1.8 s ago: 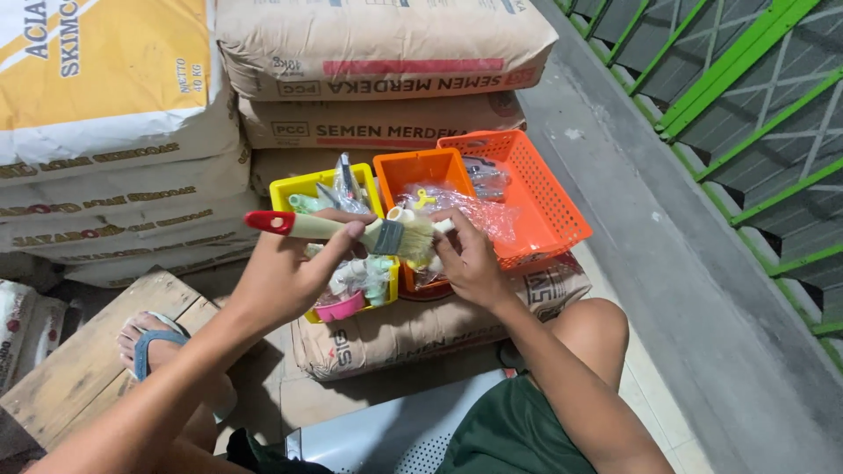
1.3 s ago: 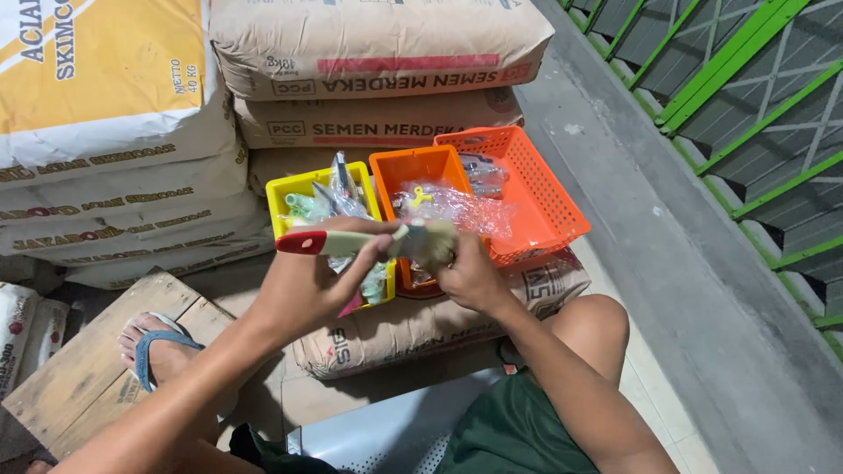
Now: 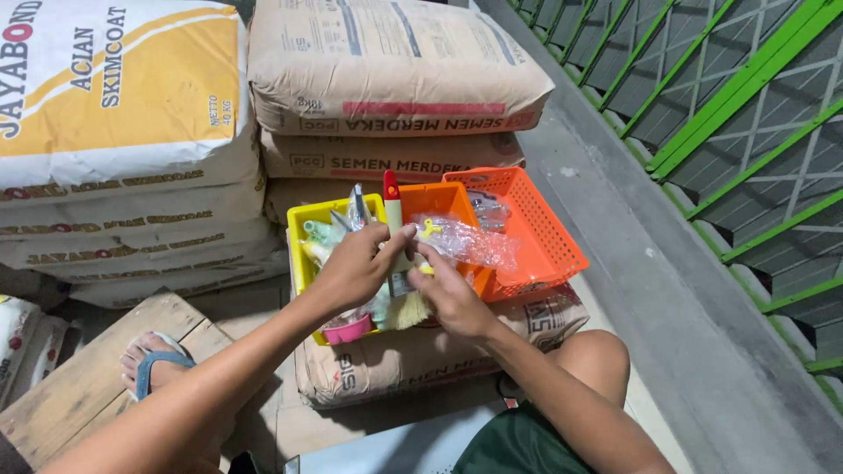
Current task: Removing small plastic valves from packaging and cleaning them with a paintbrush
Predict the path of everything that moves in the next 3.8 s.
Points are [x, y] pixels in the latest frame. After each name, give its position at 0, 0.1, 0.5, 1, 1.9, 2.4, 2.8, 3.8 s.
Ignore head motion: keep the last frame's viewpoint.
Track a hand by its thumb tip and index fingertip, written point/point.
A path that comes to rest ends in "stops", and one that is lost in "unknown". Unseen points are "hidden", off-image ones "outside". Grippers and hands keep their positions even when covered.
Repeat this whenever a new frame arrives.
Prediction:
paintbrush with red-tipped cream handle: [398, 248] [395, 242] [408, 253] [425, 255] [470, 252] [471, 247] [469, 253] [480, 237]
white plastic valve with yellow nozzle: [416, 262] [415, 259] [411, 262] [404, 252] [396, 258] [384, 248] [393, 258] [403, 267]
left hand: [414, 227]/[409, 260] [412, 221]/[403, 252] [401, 284]/[405, 252] [401, 266]/[395, 275] [391, 258]/[399, 263] [390, 261]/[388, 253] [396, 269]/[393, 254] [395, 283]/[398, 268]
right hand: [420, 268]/[411, 238] [407, 267]/[404, 228] [420, 266]/[414, 237] [440, 268]/[424, 238] [450, 252]/[456, 245] [466, 245]/[454, 230] [458, 249]/[449, 225] [473, 238]/[461, 222]

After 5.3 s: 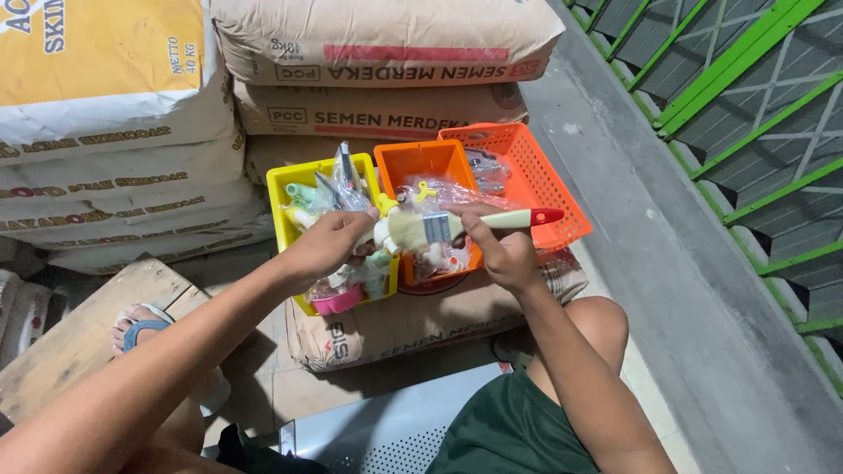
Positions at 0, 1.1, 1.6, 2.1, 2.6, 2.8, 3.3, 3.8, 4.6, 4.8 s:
paintbrush with red-tipped cream handle: [476, 224] [457, 231] [458, 227] [466, 225] [454, 229] [453, 227] [461, 229] [464, 222] [453, 230] [453, 232]
white plastic valve with yellow nozzle: [385, 226] [369, 200] [383, 213] [392, 234] [388, 235] [387, 235] [373, 217] [384, 239] [373, 231] [368, 230]
left hand: [372, 221]/[372, 245] [381, 212]/[365, 199] [379, 230]/[385, 212] [388, 248]/[394, 231] [387, 243]/[388, 234] [385, 251]/[381, 240] [384, 221]/[377, 225] [394, 245]/[382, 261] [380, 244]/[370, 229] [377, 222]/[372, 220]
right hand: [462, 214]/[447, 202] [443, 226]/[433, 207] [445, 225]/[432, 208] [461, 222]/[444, 214] [438, 231]/[426, 214] [441, 229]/[428, 216] [442, 230]/[429, 214] [455, 221]/[444, 205] [441, 230]/[433, 213] [446, 230]/[433, 215]

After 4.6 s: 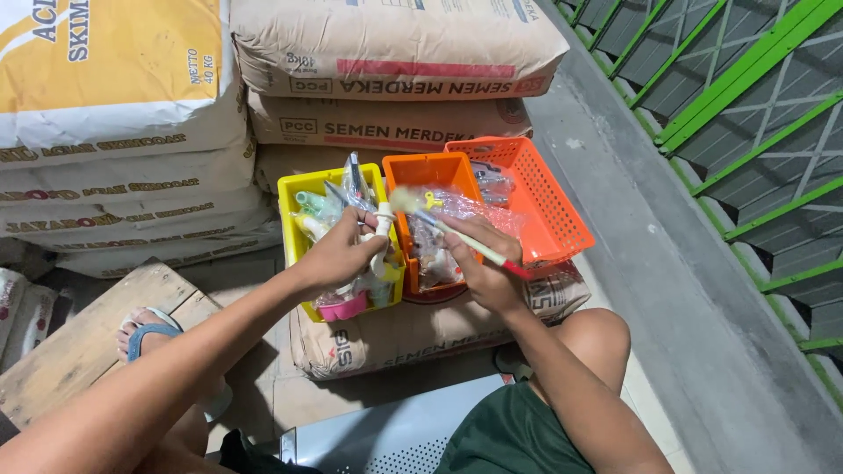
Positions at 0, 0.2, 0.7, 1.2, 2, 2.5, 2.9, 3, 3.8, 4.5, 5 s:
paintbrush with red-tipped cream handle: [460, 236] [460, 238] [452, 236] [471, 220] [463, 221] [474, 215] [463, 230] [466, 227] [461, 231] [458, 242] [461, 239]
white plastic valve with yellow nozzle: [381, 236] [376, 235] [375, 227] [387, 226] [391, 226] [384, 222] [380, 221] [375, 214] [382, 238] stops
left hand: [387, 249]/[377, 234] [385, 227]/[380, 226] [382, 244]/[370, 218] [396, 247]/[400, 220] [395, 239]/[389, 223] [392, 237]/[386, 220] [391, 242]/[392, 221] [384, 224]/[384, 207] [392, 254]/[382, 244] [390, 246]/[379, 241] [369, 216]/[377, 218]
right hand: [448, 235]/[441, 218] [453, 236]/[440, 221] [451, 239]/[438, 217] [479, 226]/[459, 210] [471, 219]/[457, 200] [477, 214]/[463, 204] [471, 224]/[454, 213] [472, 222]/[456, 206] [457, 229]/[444, 211] [453, 235]/[441, 225] [458, 233]/[444, 222]

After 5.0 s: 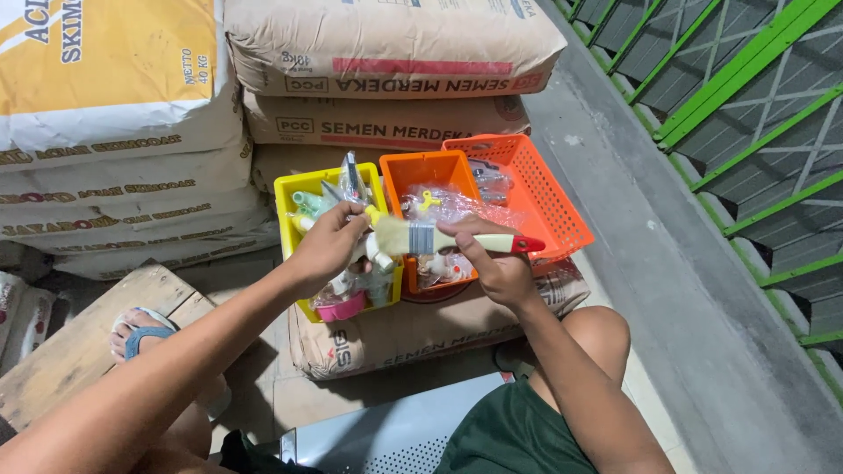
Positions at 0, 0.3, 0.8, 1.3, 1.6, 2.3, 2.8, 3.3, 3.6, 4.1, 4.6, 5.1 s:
paintbrush with red-tipped cream handle: [458, 240] [461, 239] [450, 246] [452, 242] [449, 251] [449, 246] [455, 241] [494, 224] [492, 230] [496, 231] [491, 237] [471, 244]
white plastic valve with yellow nozzle: [375, 240] [379, 242] [374, 223] [369, 227] [372, 221] [390, 209] [378, 218] [383, 213] [370, 203] [374, 208] [372, 208] [380, 211]
left hand: [366, 218]/[375, 219] [372, 221]/[380, 221] [374, 212]/[372, 210] [370, 213]/[362, 205] [367, 211]/[366, 198] [375, 208]/[354, 205] [376, 214]/[359, 210] [362, 206]/[347, 200] [350, 195]/[337, 194] [354, 200]/[341, 200] [354, 202]/[341, 198] [372, 200]/[372, 177]
right hand: [455, 234]/[441, 223] [454, 238]/[441, 231] [445, 245]/[431, 239] [447, 239]/[434, 231] [446, 246]/[430, 242] [446, 244]/[434, 232] [456, 235]/[441, 229] [497, 212]/[479, 215] [501, 220]/[480, 218] [503, 224]/[482, 222] [493, 228]/[474, 227] [478, 235]/[456, 236]

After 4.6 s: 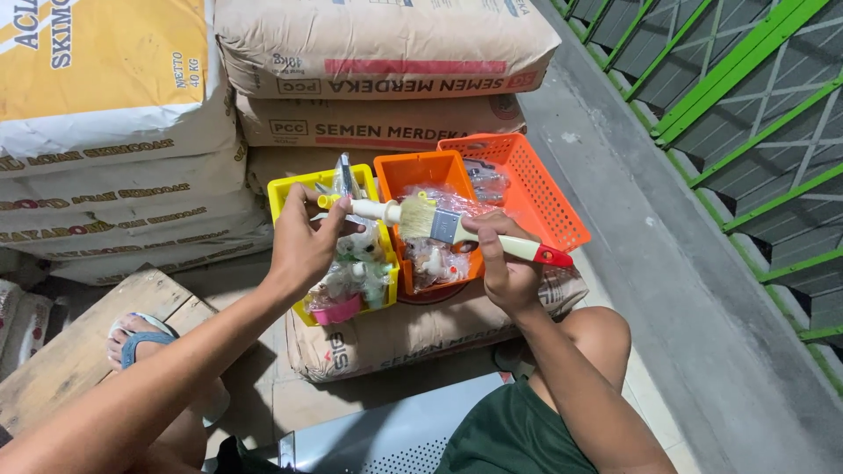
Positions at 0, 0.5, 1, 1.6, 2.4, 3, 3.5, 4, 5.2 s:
paintbrush with red-tipped cream handle: [483, 236] [464, 243] [463, 241] [465, 229] [455, 255] [448, 277] [464, 246] [484, 202] [465, 218]
white plastic valve with yellow nozzle: [364, 208] [372, 212] [363, 219] [371, 224] [383, 224] [415, 232] [394, 218] [386, 203] [383, 214]
left hand: [345, 202]/[332, 199] [363, 201]/[363, 178] [351, 197]/[352, 179] [360, 204]/[361, 186] [384, 206]/[371, 179] [405, 228]/[413, 219] [383, 215]/[388, 212] [378, 217]/[375, 208] [381, 234]/[382, 218]
right hand: [485, 227]/[466, 226] [470, 234]/[448, 235] [465, 240]/[446, 235] [469, 228]/[452, 219] [441, 241]/[419, 237] [437, 249]/[409, 262] [486, 200]/[443, 220] [517, 190]/[480, 187] [486, 202]/[457, 205]

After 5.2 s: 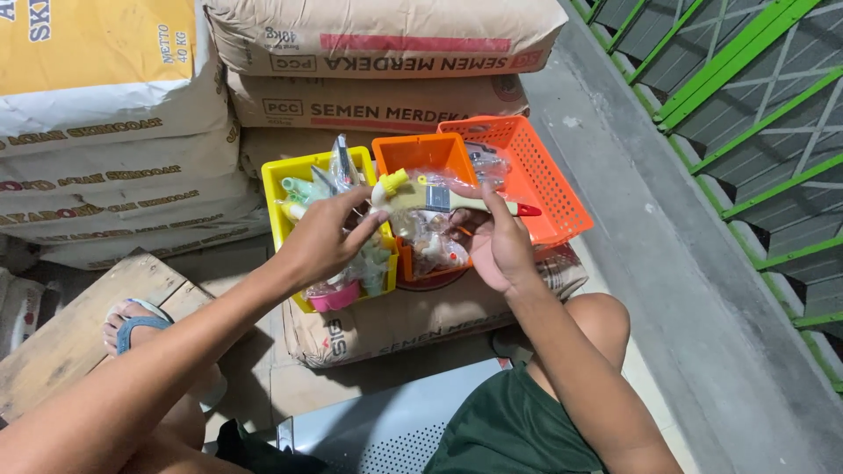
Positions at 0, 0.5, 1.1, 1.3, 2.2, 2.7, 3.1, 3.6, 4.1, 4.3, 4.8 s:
paintbrush with red-tipped cream handle: [466, 201] [479, 190] [463, 206] [460, 207] [465, 197] [455, 214] [437, 235] [459, 208] [458, 197] [456, 209] [447, 212]
white plastic valve with yellow nozzle: [382, 198] [392, 210] [377, 192] [378, 194] [385, 209] [374, 195] [371, 201] [389, 194] [371, 189] [369, 188] [366, 183]
left hand: [380, 218]/[380, 201] [388, 223]/[391, 215] [378, 207]/[373, 195] [383, 199]/[371, 196] [386, 222]/[389, 213] [376, 212]/[374, 214] [356, 226]/[367, 196] [372, 218]/[371, 171] [365, 187]/[364, 207] [367, 188]/[371, 208] [356, 178]/[362, 199]
right hand: [488, 185]/[458, 188] [511, 179]/[477, 173] [479, 205]/[459, 183] [475, 206]/[456, 182] [481, 200]/[458, 178] [459, 223]/[446, 201] [445, 238]/[421, 222] [470, 217]/[454, 191] [471, 198]/[444, 185] [474, 205]/[444, 198] [450, 223]/[432, 206]

